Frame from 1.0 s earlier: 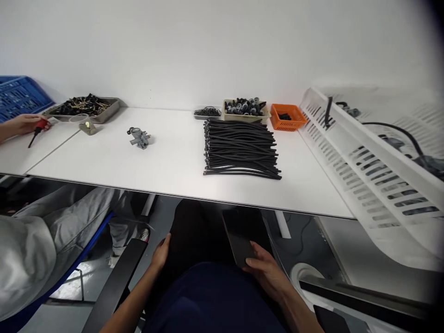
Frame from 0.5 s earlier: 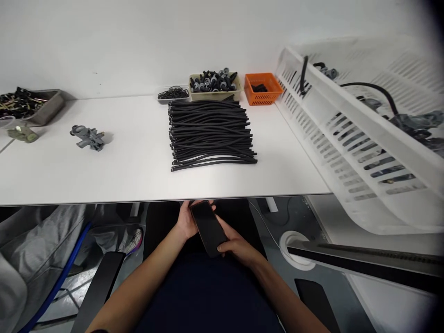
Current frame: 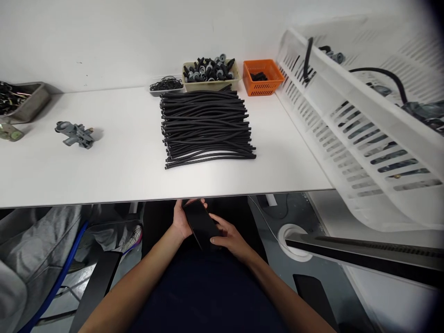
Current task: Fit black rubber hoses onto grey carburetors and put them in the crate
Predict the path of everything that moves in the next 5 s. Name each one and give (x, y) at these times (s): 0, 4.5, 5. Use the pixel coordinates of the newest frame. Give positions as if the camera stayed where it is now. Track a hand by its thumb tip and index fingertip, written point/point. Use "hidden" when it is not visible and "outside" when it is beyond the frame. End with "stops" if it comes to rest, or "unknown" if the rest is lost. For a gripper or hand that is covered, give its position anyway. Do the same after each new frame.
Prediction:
left hand: (184, 193)/(196, 199) (183, 235)/(194, 233) (190, 237)/(198, 234)
right hand: (210, 240)/(206, 214) (249, 272)/(243, 253) unknown

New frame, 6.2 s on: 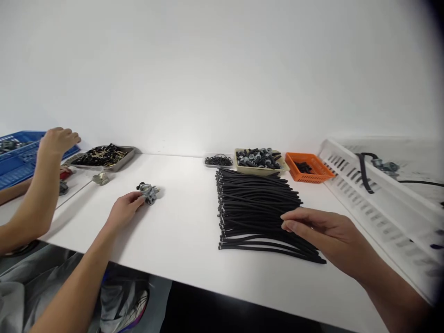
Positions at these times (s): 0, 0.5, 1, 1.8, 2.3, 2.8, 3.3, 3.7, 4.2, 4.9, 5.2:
grey metal carburetor: (148, 193) (206, 178) (312, 173) (302, 174) (283, 184) (277, 185) (280, 192) (278, 188) (277, 189) stops
short bent black rubber hose with metal cap: hidden hidden hidden (252, 142) (252, 173) (249, 179) (251, 185) (250, 184) (252, 187) (253, 186) (251, 182)
left hand: (147, 198)/(145, 195) (203, 184)/(195, 179) (253, 156)/(253, 156) (257, 146)/(251, 150) (263, 174)/(256, 170) (258, 180)/(255, 175) (262, 183)/(255, 181) (263, 188)/(256, 183) (263, 189)/(264, 183) (263, 193)/(271, 182) (260, 180)/(257, 179)
right hand: (286, 220)/(280, 220) (268, 189)/(251, 171) (335, 157)/(314, 159) (323, 160)/(307, 162) (294, 175)/(282, 172) (274, 189)/(277, 174) (267, 197)/(277, 180) (270, 193)/(277, 177) (276, 189)/(271, 179) (280, 180)/(267, 179) (284, 176)/(269, 177)

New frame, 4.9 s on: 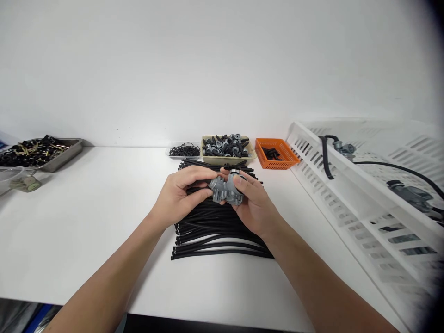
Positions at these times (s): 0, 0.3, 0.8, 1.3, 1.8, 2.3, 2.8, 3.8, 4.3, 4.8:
short bent black rubber hose with metal cap: (201, 184) (202, 178) (203, 176) (200, 175) (204, 176) (202, 176) (206, 171) (197, 180) (200, 180) (200, 177)
left hand: (213, 191)/(221, 177) (210, 175)/(209, 173) (209, 173)/(202, 169) (216, 182)/(206, 174) (216, 183)/(209, 162) (217, 185)/(199, 155) (213, 180)/(200, 152) (222, 184)/(216, 182) (219, 188)/(221, 180) (221, 187)/(204, 198)
right hand: (230, 174)/(221, 173) (235, 169)/(223, 170) (232, 172)/(223, 172) (225, 183)/(224, 169) (232, 175)/(226, 169) (234, 174)/(225, 170) (236, 173)/(223, 170) (229, 175)/(219, 171) (230, 168)/(217, 180) (231, 167)/(217, 179)

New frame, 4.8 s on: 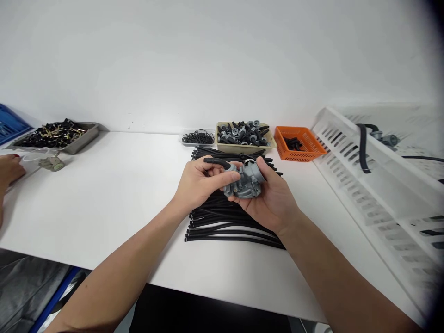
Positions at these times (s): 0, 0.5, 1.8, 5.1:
grey metal carburetor: (244, 180) (244, 179) (242, 182) outside
short bent black rubber hose with metal cap: (219, 162) (219, 161) (209, 165) hidden
left hand: (241, 173)/(222, 184) (239, 170)/(222, 184) (230, 160)/(225, 181) (228, 192)/(224, 200)
right hand: (254, 152)/(237, 165) (253, 152)/(237, 165) (216, 198)/(240, 153) (427, 136)/(441, 134)

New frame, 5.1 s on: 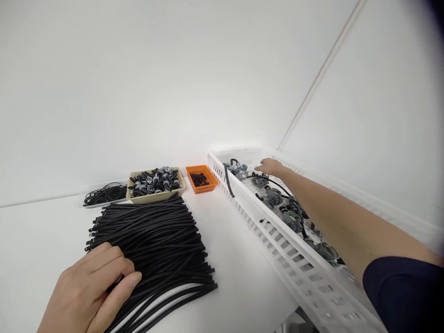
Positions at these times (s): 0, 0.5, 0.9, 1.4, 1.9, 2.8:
left hand: (129, 272)/(129, 282) (129, 248)/(112, 231) (106, 254)/(122, 229) (115, 260)/(136, 246) (124, 259)/(147, 243) (137, 272)/(150, 248)
right hand: (253, 168)/(257, 166) (120, 178)/(130, 184) (67, 323)/(112, 285) (111, 293)/(116, 283) (117, 283)/(117, 276) (130, 283)/(120, 291)

